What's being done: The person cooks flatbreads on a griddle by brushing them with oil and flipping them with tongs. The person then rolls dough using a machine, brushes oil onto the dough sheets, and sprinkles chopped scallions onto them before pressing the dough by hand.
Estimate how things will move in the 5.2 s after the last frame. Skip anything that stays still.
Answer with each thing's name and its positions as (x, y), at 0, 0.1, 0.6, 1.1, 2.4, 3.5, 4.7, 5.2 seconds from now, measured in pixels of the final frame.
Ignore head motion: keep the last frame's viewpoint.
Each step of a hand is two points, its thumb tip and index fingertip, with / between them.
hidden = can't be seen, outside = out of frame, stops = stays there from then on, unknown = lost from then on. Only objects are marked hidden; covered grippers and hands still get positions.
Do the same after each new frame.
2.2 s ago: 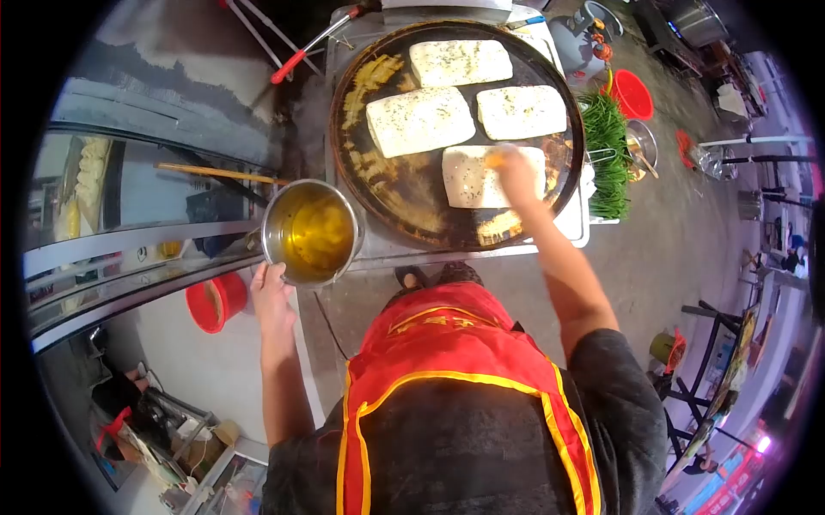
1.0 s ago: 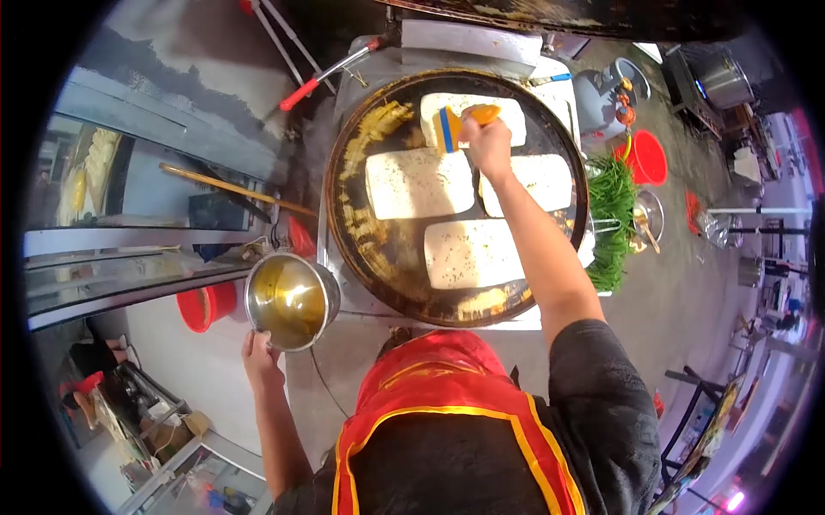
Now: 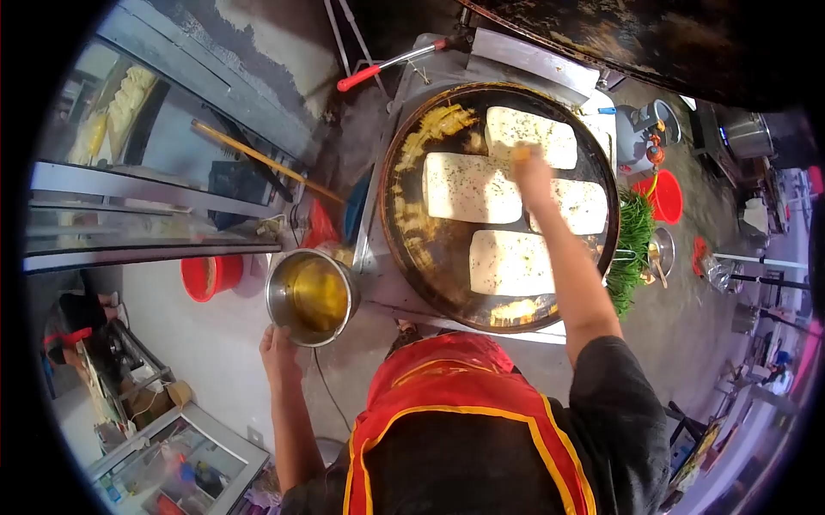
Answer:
steel oil pot: (312, 297) (307, 301) (288, 309) (308, 297) (392, 375) (340, 356) (317, 349) (310, 367)
orange-handled oil brush: (521, 154) (429, 184) (565, 204) (345, 296) (375, 359) (342, 349) (322, 344) (314, 360)
metal tongs: (623, 255) (623, 255) (623, 255) (623, 255) (629, 262) (616, 269) (574, 365) (505, 311)
rectangular flatbread: (570, 207) (570, 207) (570, 207) (570, 207) (570, 207) (585, 195) (567, 198) (567, 198)
rectangular flatbread: (516, 263) (516, 263) (516, 263) (516, 263) (516, 263) (516, 263) (568, 250) (511, 265)
left hand: (284, 326)/(284, 329) (279, 330)/(280, 330) (262, 337)/(263, 332) (280, 316)/(278, 309) (392, 416)/(386, 404) (324, 394)/(321, 388) (300, 379)/(300, 377) (299, 397)/(298, 392)
right hand: (513, 161)/(516, 156) (439, 186)/(433, 171) (568, 205)/(565, 202) (339, 299)/(346, 287) (640, 269)/(642, 266) (598, 291)/(594, 291) (564, 398)/(584, 373) (512, 320)/(510, 323)

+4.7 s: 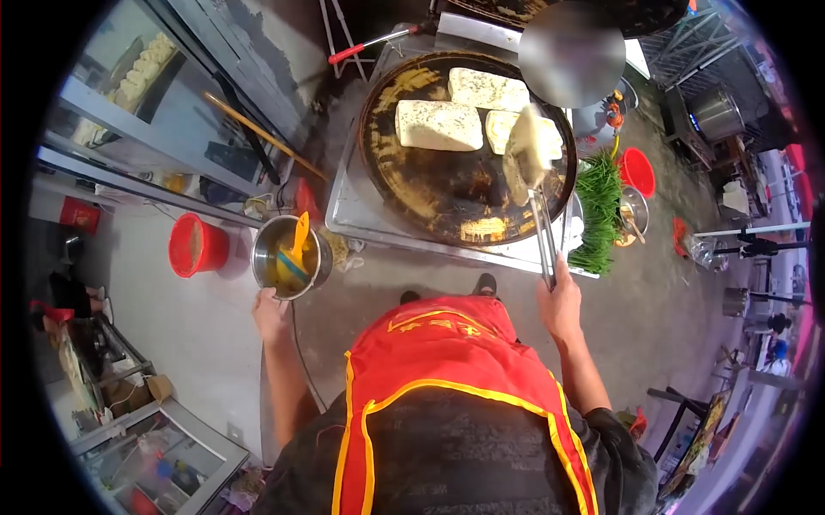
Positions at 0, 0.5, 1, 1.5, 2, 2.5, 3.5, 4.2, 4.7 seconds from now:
steel oil pot: (291, 256) (283, 278) (273, 296) (279, 291) (291, 293) (296, 278) (356, 269) (387, 191) (385, 209)
orange-handled oil brush: (297, 251) (287, 271) (277, 289) (282, 283) (294, 284) (300, 271) (330, 227) (400, 188) (376, 209)
metal tongs: (540, 221) (465, 187) (468, 136) (492, 127) (512, 93) (524, 107) (576, 204) hidden hidden
rectangular flatbread: (523, 154) (479, 187) stops
rectangular flatbread: (438, 125) (438, 125) (465, 91) (424, 132) stops
rectangular flatbread: (489, 90) (489, 90) (489, 90) (489, 90) (504, 77) (461, 86) stops
left hand: (271, 288)/(271, 288) (267, 311)/(268, 307) (260, 329)/(260, 329) (266, 324)/(266, 322) (279, 329)/(277, 328) (280, 312)/(279, 311) (358, 304)/(347, 294) (355, 220)/(353, 219) (344, 226)/(347, 229)
right hand: (543, 281)/(558, 252) (476, 202)/(476, 211) (469, 196)/(481, 173) (500, 156)/(498, 163) (497, 124)/(495, 124) (571, 139)/(564, 112) (555, 227)/(563, 232) (521, 169)/(522, 137) (373, 210)/(380, 201)

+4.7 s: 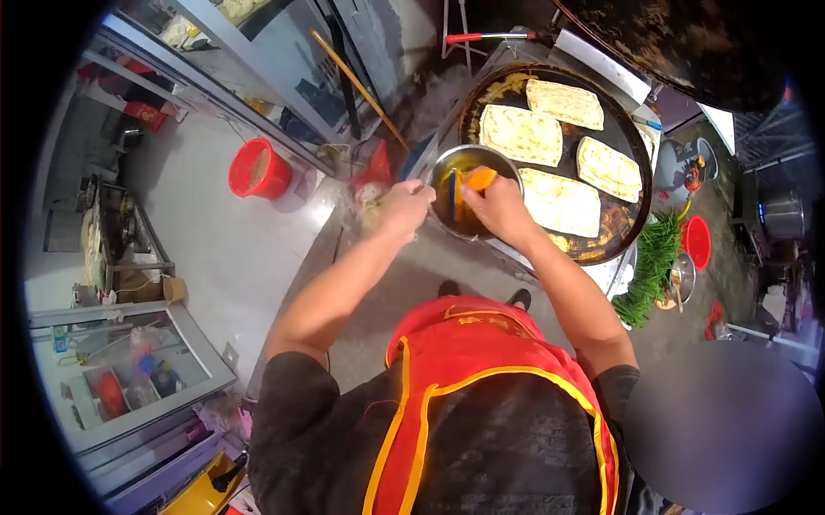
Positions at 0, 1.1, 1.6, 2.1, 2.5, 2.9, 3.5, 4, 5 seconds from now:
steel oil pot: (473, 192) (461, 202) (469, 187) (433, 187) (424, 178) (424, 169) (397, 177) (367, 194) (361, 202)
orange-handled oil brush: (468, 188) (464, 184) (520, 152) (571, 127) (617, 113) (666, 177) (612, 201) (550, 194) (518, 101)
left hand: (430, 194)/(431, 198) (422, 199)/(415, 207) (427, 185)/(424, 193) (396, 203)/(394, 208) (391, 192)/(394, 193) (389, 181)/(389, 182) (360, 187)/(362, 188) (330, 206)/(326, 209) (327, 216)/(329, 220)
right hand: (465, 188)/(473, 183) (475, 210)/(468, 191) (534, 154)/(528, 147) (581, 122)/(575, 126) (629, 111)/(625, 116) (673, 174)/(669, 177) (623, 198)/(617, 202) (553, 198)/(554, 203) (524, 94)/(522, 105)

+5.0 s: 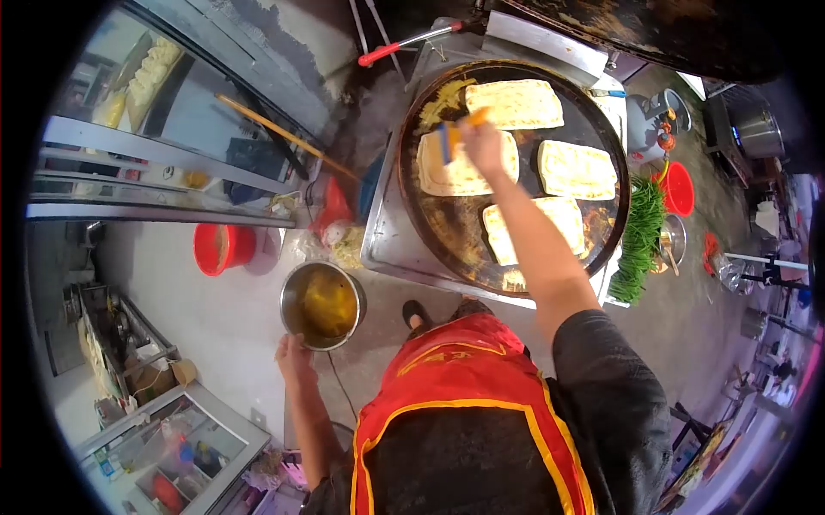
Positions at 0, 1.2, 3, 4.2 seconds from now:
steel oil pot: (322, 305) (333, 294) (318, 357) (191, 397)
orange-handled oil brush: (458, 133) (486, 82) (313, 339) (186, 390)
left hand: (296, 333)/(299, 335) (312, 324)/(313, 323) (310, 394)/(316, 397) (195, 419)/(197, 417)
right hand: (462, 124)/(463, 136) (482, 84)/(487, 88) unknown

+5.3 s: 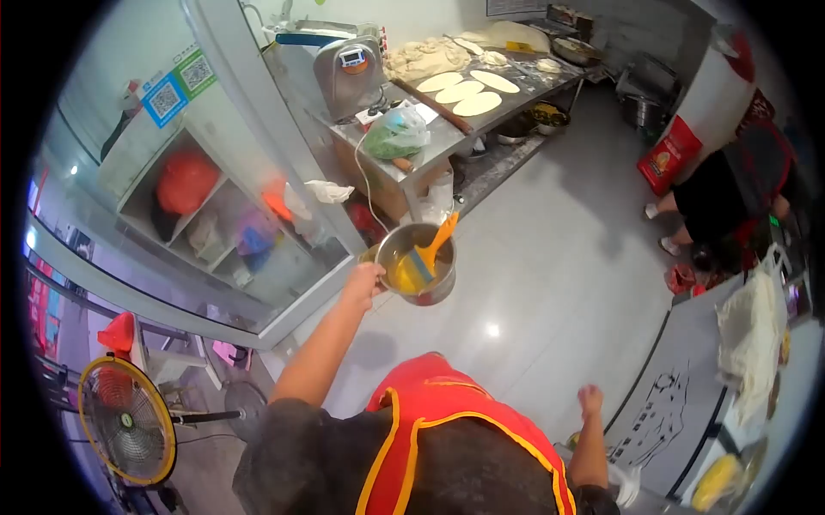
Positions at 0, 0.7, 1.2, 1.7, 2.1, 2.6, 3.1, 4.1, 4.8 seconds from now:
steel oil pot: (416, 263) (433, 83) (391, 81) (382, 89) (384, 82) stops
orange-handled oil brush: (428, 254) (438, 76) (390, 77) (381, 85) stops
long wooden rolling pin: (431, 106) (431, 106) (431, 106) (431, 106) (431, 106) (431, 106) (413, 107) (410, 117) (410, 117)
left hand: (382, 268)/(382, 270) (417, 84)/(418, 85) (383, 84)/(384, 87) (375, 94)/(375, 96) (413, 83)/(405, 87) (445, 104)/(436, 106) (434, 111)/(425, 109) (440, 102)/(430, 99) (440, 102)/(431, 99)
right hand: (580, 391)/(580, 392) (603, 271)/(603, 270) (575, 128)/(576, 134) (544, 79)/(543, 81) (486, 40)/(486, 40) (468, 53)/(468, 54) (464, 55)/(460, 55) (475, 85)/(468, 84) (467, 112)/(457, 102)

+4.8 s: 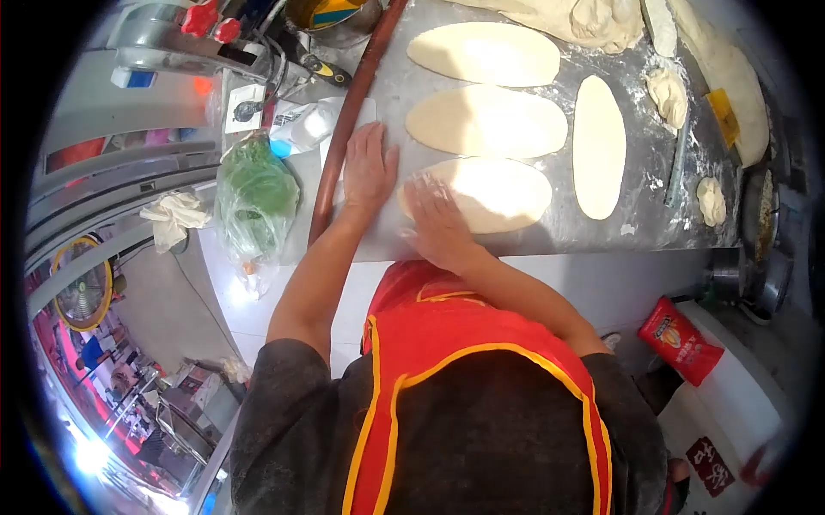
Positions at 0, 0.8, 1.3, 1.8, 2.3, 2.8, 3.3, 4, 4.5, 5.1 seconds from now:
oval dough sheet: (477, 196) (477, 196) (477, 196) (477, 196) (477, 196) (477, 196) (477, 196) (477, 196) (470, 196) (505, 191)
left hand: (394, 149)/(382, 127) (390, 145)/(380, 122) (392, 144)/(380, 121) (393, 147)/(384, 121) (399, 151)/(391, 115) (402, 146)/(393, 114) (402, 146)/(391, 118) (398, 150)/(385, 124) (411, 204)/(391, 198) (497, 195)/(486, 190)
right hand: (412, 230)/(422, 182) (491, 115)/(517, 82) (470, 69)/(491, 38) (536, 68)/(550, 41) (654, 27)/(659, 24) (631, 97)/(624, 86) (589, 201)/(605, 166) (609, 176)/(625, 143) (541, 211)/(547, 185) (543, 199)/(553, 191)

